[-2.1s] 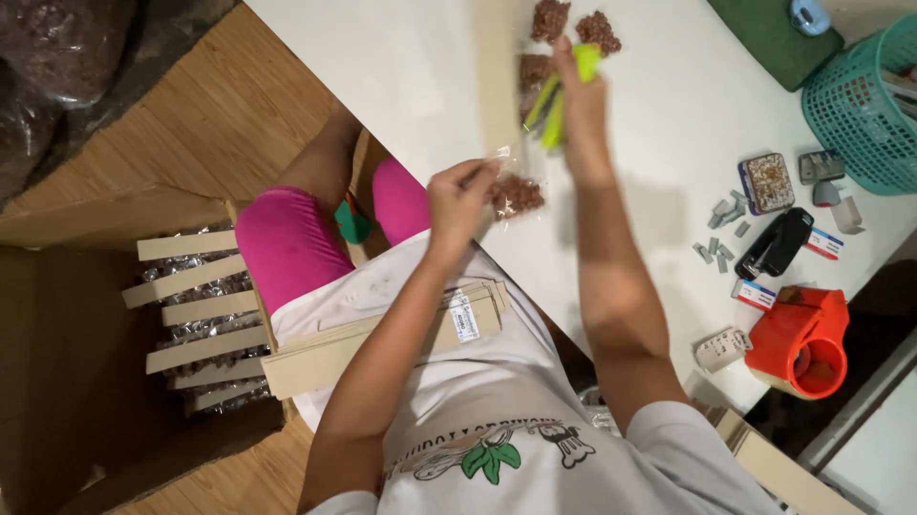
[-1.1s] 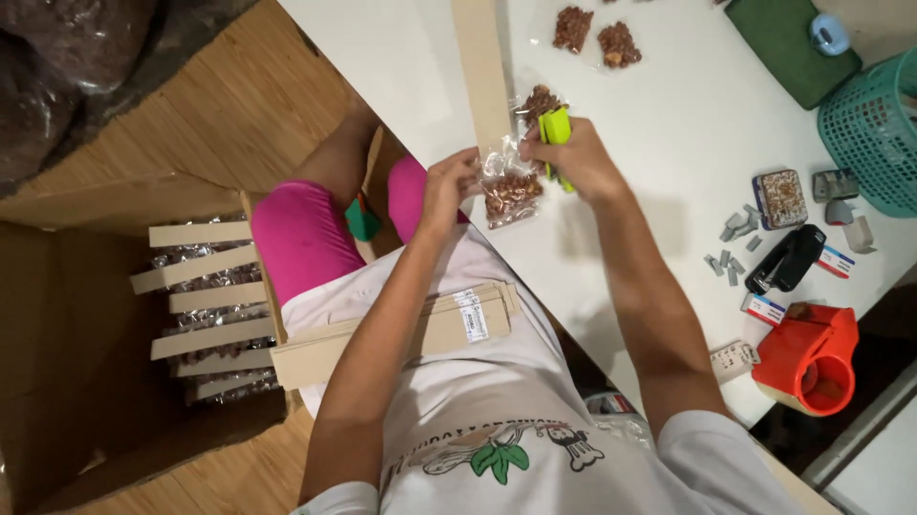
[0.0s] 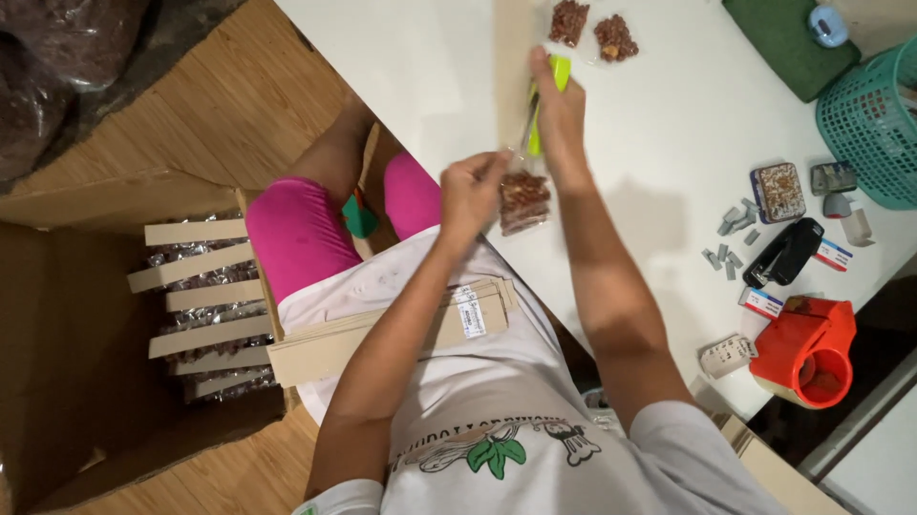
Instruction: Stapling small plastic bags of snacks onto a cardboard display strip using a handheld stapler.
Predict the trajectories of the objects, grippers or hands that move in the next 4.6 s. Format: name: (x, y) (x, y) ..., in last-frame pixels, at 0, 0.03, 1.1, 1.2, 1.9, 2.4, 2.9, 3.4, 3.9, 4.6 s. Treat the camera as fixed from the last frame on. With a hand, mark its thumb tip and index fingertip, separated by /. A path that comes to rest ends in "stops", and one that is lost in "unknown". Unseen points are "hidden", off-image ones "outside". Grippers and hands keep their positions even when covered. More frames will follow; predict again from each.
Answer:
lime green stapler: (546, 103) (546, 95) (584, 116) (578, 97) (593, 35) (589, 92) (540, 138) (548, 94) (537, 19) (557, 117)
cardboard display strip: (513, 79) (501, 79) (494, 74) (517, 71) (472, 83) (473, 88) (476, 88) (519, 85) (474, 107) (491, 92)
small snack bag: (526, 220) (521, 222) (516, 226) (520, 225) (525, 232) (528, 233) (527, 235) (525, 236) (539, 240) (543, 236)
small snack bag: (523, 192) (518, 192) (513, 205) (519, 207) (519, 215) (521, 216) (521, 219) (522, 218) hidden hidden
small snack bag: hidden hidden (510, 171) (522, 172) (518, 171) (511, 174) (516, 199) (522, 198) hidden hidden
small snack bag: (615, 39) (615, 39) (615, 39) (615, 39) (577, 94) (557, 123) (502, 166) (522, 171) (507, 171) hidden
small snack bag: (567, 21) (567, 21) (567, 21) (567, 21) (567, 21) (567, 21) (567, 21) (567, 21) (572, 21) (515, 160)
left hand: (509, 152)/(513, 156) (501, 153)/(503, 155) (491, 146)/(495, 139) (503, 148)/(508, 141) (482, 149)/(487, 165) (488, 141)/(482, 152) (479, 139)/(486, 149) (505, 145)/(514, 158) (480, 148)/(469, 171) (484, 123)/(489, 124)
right hand: (537, 49)/(534, 90) (532, 56)/(535, 86) (576, 80)/(561, 97) (597, 41)/(563, 77) (595, 55)/(598, 25) (567, 121)/(564, 108) (507, 158)/(515, 146) (551, 30)/(537, 66) (504, 18)/(519, 28) (518, 134)/(528, 128)

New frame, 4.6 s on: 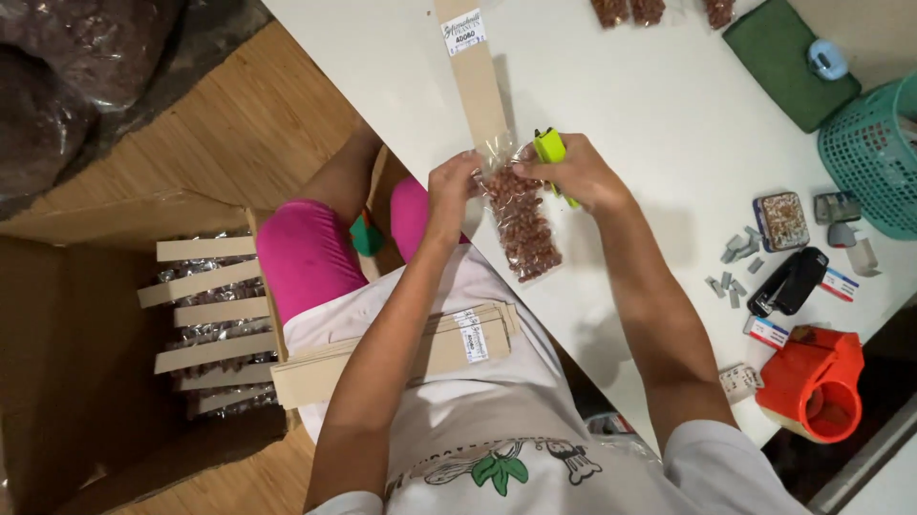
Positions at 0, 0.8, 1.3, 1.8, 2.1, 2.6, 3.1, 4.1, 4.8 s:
lime green stapler: (552, 152) (566, 103) outside outside (579, 73) (674, 187) (641, 173) (616, 179) (599, 139)
cardboard display strip: (489, 126) (537, 121) (496, 136) (496, 141) (509, 169) (516, 176) (510, 179) (536, 171) (558, 178)
small snack bag: (539, 266) (536, 266) (544, 250) (544, 251) (547, 287) (539, 306) (540, 306) (543, 312) (548, 320)
small snack bag: (512, 190) (529, 186) (517, 173) (517, 178) (525, 202) (529, 212) (525, 212) hidden hidden
small snack bag: hidden hidden hidden hidden outside (552, 109) stops
small snack bag: hidden hidden hidden hidden (591, 26) (582, 99) stops
small snack bag: hidden hidden hidden hidden (642, 19) (639, 102) stops
small snack bag: hidden hidden hidden hidden (598, 72) (621, 207) stops
small snack bag: hidden hidden hidden hidden hidden (644, 168) (613, 181) (540, 208) (553, 240)
left hand: (481, 156)/(486, 156) (525, 151)/(526, 173) (489, 146)/(486, 173) (489, 154)/(491, 169) (498, 175)/(497, 190) (506, 187)/(505, 182) (498, 187)/(498, 175) (522, 178)/(528, 182) (544, 188)/(552, 183)
right hand: (513, 167)/(524, 161) (569, 44)/(544, 76) outside outside (606, 97)/(578, 41) (647, 190)/(652, 197) (608, 193)/(636, 178) (582, 161)/(590, 168) (611, 90)/(576, 107)

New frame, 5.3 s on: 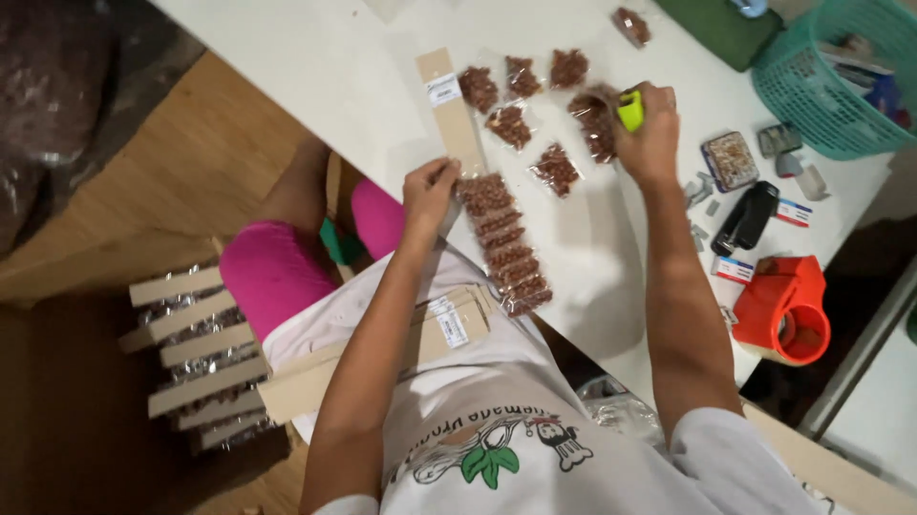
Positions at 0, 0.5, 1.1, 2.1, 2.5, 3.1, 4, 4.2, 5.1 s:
lime green stapler: (630, 112) (534, 127) (533, 105) (647, 126) (538, 123) (528, 102) (598, 101) (624, 83) (549, 132)
cardboard display strip: (473, 175) (488, 172) (511, 169) (489, 191) (497, 193) (510, 192) (520, 231) (500, 225) (500, 224)
small snack bag: (527, 299) (531, 301) (530, 301) (538, 313) (540, 314) (539, 312) (548, 353) (543, 341) (538, 344)
small snack bag: (590, 110) (491, 184) (511, 186) (491, 192) hidden hidden hidden hidden hidden
small snack bag: (602, 142) (602, 142) (602, 142) (597, 146) (489, 176) (507, 177) (517, 206) (491, 198) hidden
small snack bag: hidden (597, 106) (597, 106) (597, 106) (597, 106) (597, 106) (593, 106) (592, 106) (491, 188)
left hand: (456, 163)/(454, 160) (473, 154)/(477, 155) (496, 156)/(508, 156) (464, 154)/(466, 143) (461, 147)/(480, 148) (489, 147)/(500, 156) (509, 167)/(510, 160) (479, 161)/(478, 163) (472, 161)/(477, 159)
right hand: (616, 114)/(628, 101) (497, 142)/(504, 123) (551, 44)/(514, 67) (614, 145)/(617, 134) (502, 143)/(510, 112) (535, 39)/(528, 84) (602, 49)/(579, 74) (591, 94)/(620, 90) (520, 126)/(523, 132)

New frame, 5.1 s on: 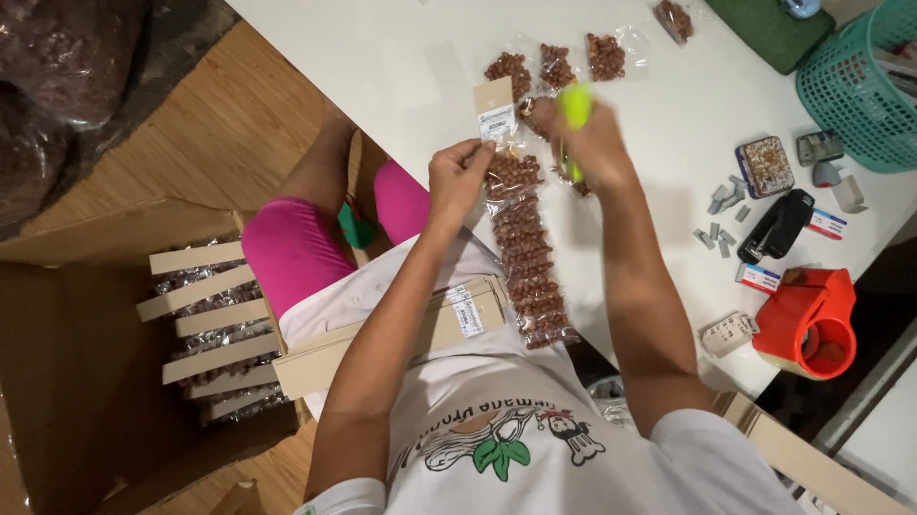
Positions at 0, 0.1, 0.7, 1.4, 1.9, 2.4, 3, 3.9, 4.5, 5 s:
lime green stapler: (575, 120) (575, 95) (608, 113) (677, 186) (661, 182) (590, 169) (568, 186) (600, 144) (558, 129) (648, 49)
cardboard display strip: (517, 212) (524, 213) (532, 228) (144, 279) hidden hidden hidden hidden hidden hidden
cardboard display strip: hidden (393, 333) (393, 333) (393, 333) (392, 326) (317, 210) (455, 90) (543, 78) (540, 62) (421, 62)
small snack bag: (576, 177) (576, 177) (576, 177) (576, 177) (576, 177) (568, 156) (521, 236) (520, 209) (532, 196) (476, 174)
small snack bag: (512, 175) (523, 176) (542, 198) hidden hidden hidden hidden hidden hidden hidden
left hand: (494, 147)/(499, 145) (503, 147)/(513, 154) (517, 179)/(528, 174) (187, 303)/(152, 285) (371, 353)/(364, 325) (352, 296)/(330, 258) (450, 136)/(439, 112) (516, 181)/(518, 188) (519, 185)/(526, 186) (451, 150)/(447, 147)
right hand: (546, 112)/(548, 119) (592, 42)/(557, 75) (654, 76)/(639, 59) (690, 133)/(676, 151) (624, 169)/(632, 179) (578, 174)/(591, 153) (528, 199)/(536, 187) (603, 106)/(578, 123) (563, 74)/(540, 94) (625, 62)/(637, 64)

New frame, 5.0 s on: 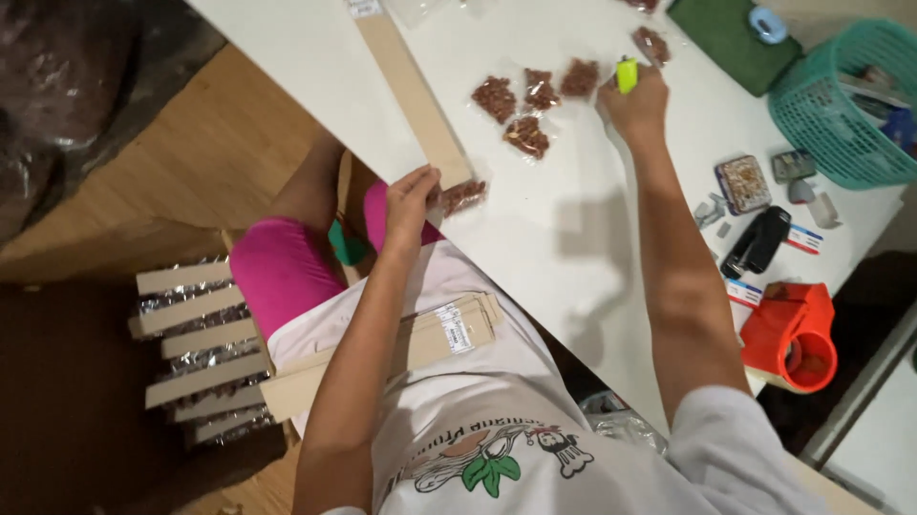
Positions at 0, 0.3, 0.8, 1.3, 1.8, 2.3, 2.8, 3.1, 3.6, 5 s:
lime green stapler: (626, 77) (571, 138) (543, 148) (553, 130) (579, 99) (604, 107) (524, 149) (549, 127) (524, 138) (519, 153)
cardboard display strip: (408, 89) (433, 86) (475, 77) (540, 83) (457, 90) (432, 99) (442, 93) (473, 91) (495, 94) (453, 106)
small snack bag: (540, 90) (540, 90) (540, 90) (540, 91) (541, 93) (560, 145) (482, 197) (495, 203) (509, 212) hidden
small snack bag: (580, 77) (519, 193) (499, 196) (523, 201) (498, 223) (482, 211) (487, 222) hidden hidden hidden
small snack bag: (526, 136) (526, 136) (526, 136) (526, 136) (526, 136) (526, 136) hidden hidden hidden (485, 214)
left hand: (438, 173)/(434, 170) (452, 170)/(451, 159) (478, 163)/(485, 166) (511, 173)/(504, 196) (473, 191)/(463, 175) (453, 178)/(449, 176) (459, 167)/(467, 181) (475, 173)/(486, 182) (492, 186)/(486, 215) (456, 184)/(462, 178)
right hand: (605, 89)/(617, 91) (526, 153)/(536, 138) (500, 156)/(513, 144) (577, 64)/(560, 105) (550, 87)/(556, 99) (561, 119)/(570, 107) (491, 160)/(497, 137) (559, 74)/(532, 107) (525, 76)/(496, 99) (492, 170)/(495, 156)

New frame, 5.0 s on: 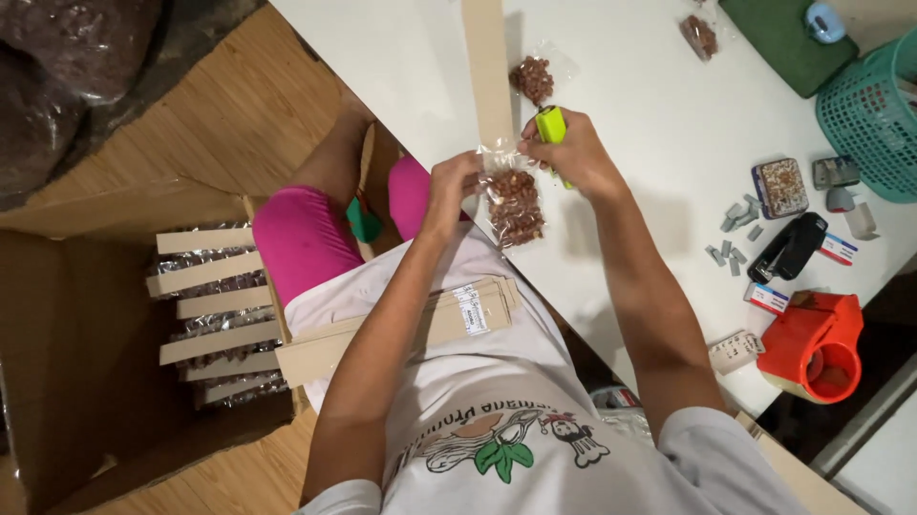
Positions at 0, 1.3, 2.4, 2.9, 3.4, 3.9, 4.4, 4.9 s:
lime green stapler: (552, 133) (586, 56) (571, 92) (554, 94) (677, 7) outside outside (636, 53)
cardboard display strip: (489, 79) (463, 93) (519, 74) (536, 80) (484, 84) (481, 87) (479, 87) (489, 125)
small snack bag: (533, 79) (529, 76) (522, 171) (527, 170) (510, 153) (506, 146) (506, 140) (510, 188)
left hand: (484, 161)/(490, 155) (472, 152)/(474, 149) (508, 137)/(509, 164) (516, 141)/(524, 144) (483, 118)/(477, 149) (480, 118)/(481, 141) (479, 115)/(482, 136) (486, 156)/(489, 161)
right hand: (522, 149)/(526, 135) (559, 66)/(570, 69) (591, 28)/(558, 70) (570, 27)/(548, 73) (660, 20)/outside outside outside (608, 72)/(612, 33)

